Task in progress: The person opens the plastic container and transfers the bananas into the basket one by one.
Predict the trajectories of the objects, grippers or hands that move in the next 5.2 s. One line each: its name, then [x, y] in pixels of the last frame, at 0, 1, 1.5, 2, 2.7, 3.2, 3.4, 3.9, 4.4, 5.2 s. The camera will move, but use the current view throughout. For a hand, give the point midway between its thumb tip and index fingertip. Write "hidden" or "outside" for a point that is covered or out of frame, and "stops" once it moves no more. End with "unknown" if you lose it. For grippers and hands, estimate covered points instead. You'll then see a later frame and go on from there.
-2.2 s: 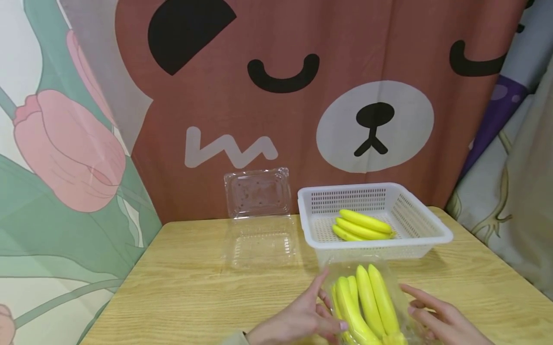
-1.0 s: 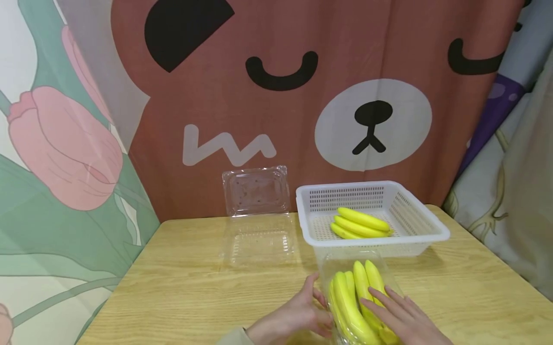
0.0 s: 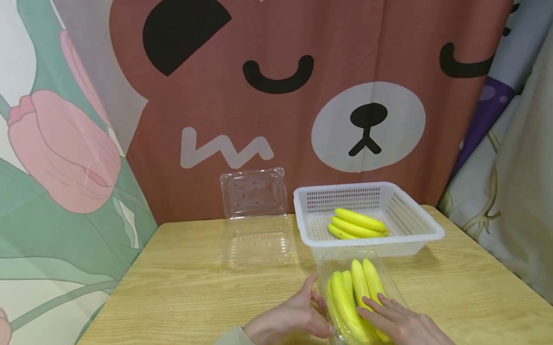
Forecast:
left hand: [326, 300] [326, 305] [327, 303] [329, 306] [328, 307] [333, 307] [332, 307] [332, 311] [334, 311] [335, 304]
right hand: [363, 332] [359, 325] [360, 326] [358, 326] [359, 333] [346, 336] [342, 337] [348, 327] [348, 335] [377, 310]

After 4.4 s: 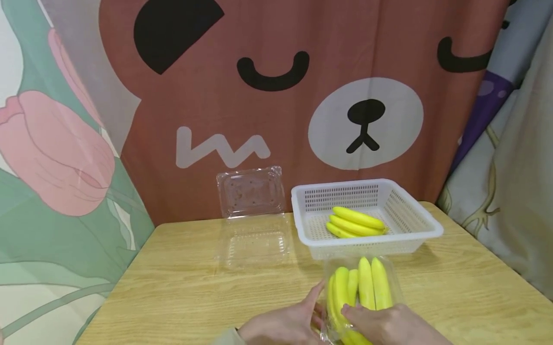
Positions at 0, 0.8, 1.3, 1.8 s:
left hand: [332, 312] [333, 305] [339, 308] [343, 307]
right hand: [346, 336] [375, 311] [383, 323] [355, 329]

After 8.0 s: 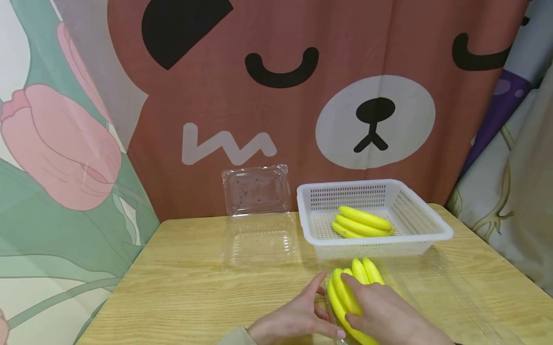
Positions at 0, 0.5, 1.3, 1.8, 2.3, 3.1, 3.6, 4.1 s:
yellow banana bunch: [346, 306] [351, 301] [355, 292] [355, 283] [359, 271] [365, 250] [359, 228] [346, 213]
yellow banana bunch: [368, 273] [365, 271] [375, 303] [380, 321] [382, 315] [377, 299] stops
right hand: [346, 301] [355, 299] [356, 274] [359, 261] [363, 252] [370, 237] [367, 216] [351, 205]

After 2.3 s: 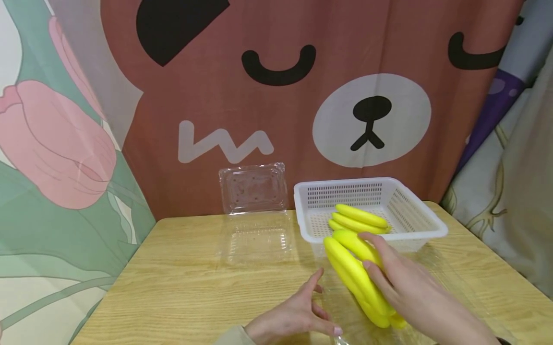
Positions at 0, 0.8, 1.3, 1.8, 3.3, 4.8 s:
yellow banana bunch: [356, 268] [362, 248] [355, 226] [343, 211] [326, 226] [323, 228]
yellow banana bunch: [378, 311] [373, 296] [373, 296] [373, 296] [373, 296] [368, 295]
right hand: [360, 249] [367, 235] [363, 215] [348, 204] [332, 223] [364, 282]

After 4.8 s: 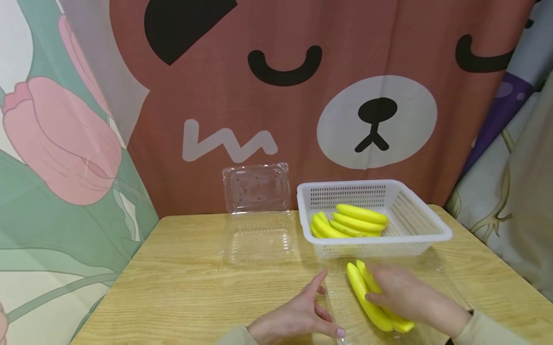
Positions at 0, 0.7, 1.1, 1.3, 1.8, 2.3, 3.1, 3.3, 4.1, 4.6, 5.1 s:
yellow banana bunch: [371, 297] [362, 299] [360, 294] [356, 285] [353, 268] [351, 225] [346, 210] [344, 213] [339, 221] stops
right hand: [367, 284] [359, 300] [359, 295] [359, 287] [359, 271] [358, 228] [349, 210] [348, 213] [343, 222] [346, 227] [347, 224]

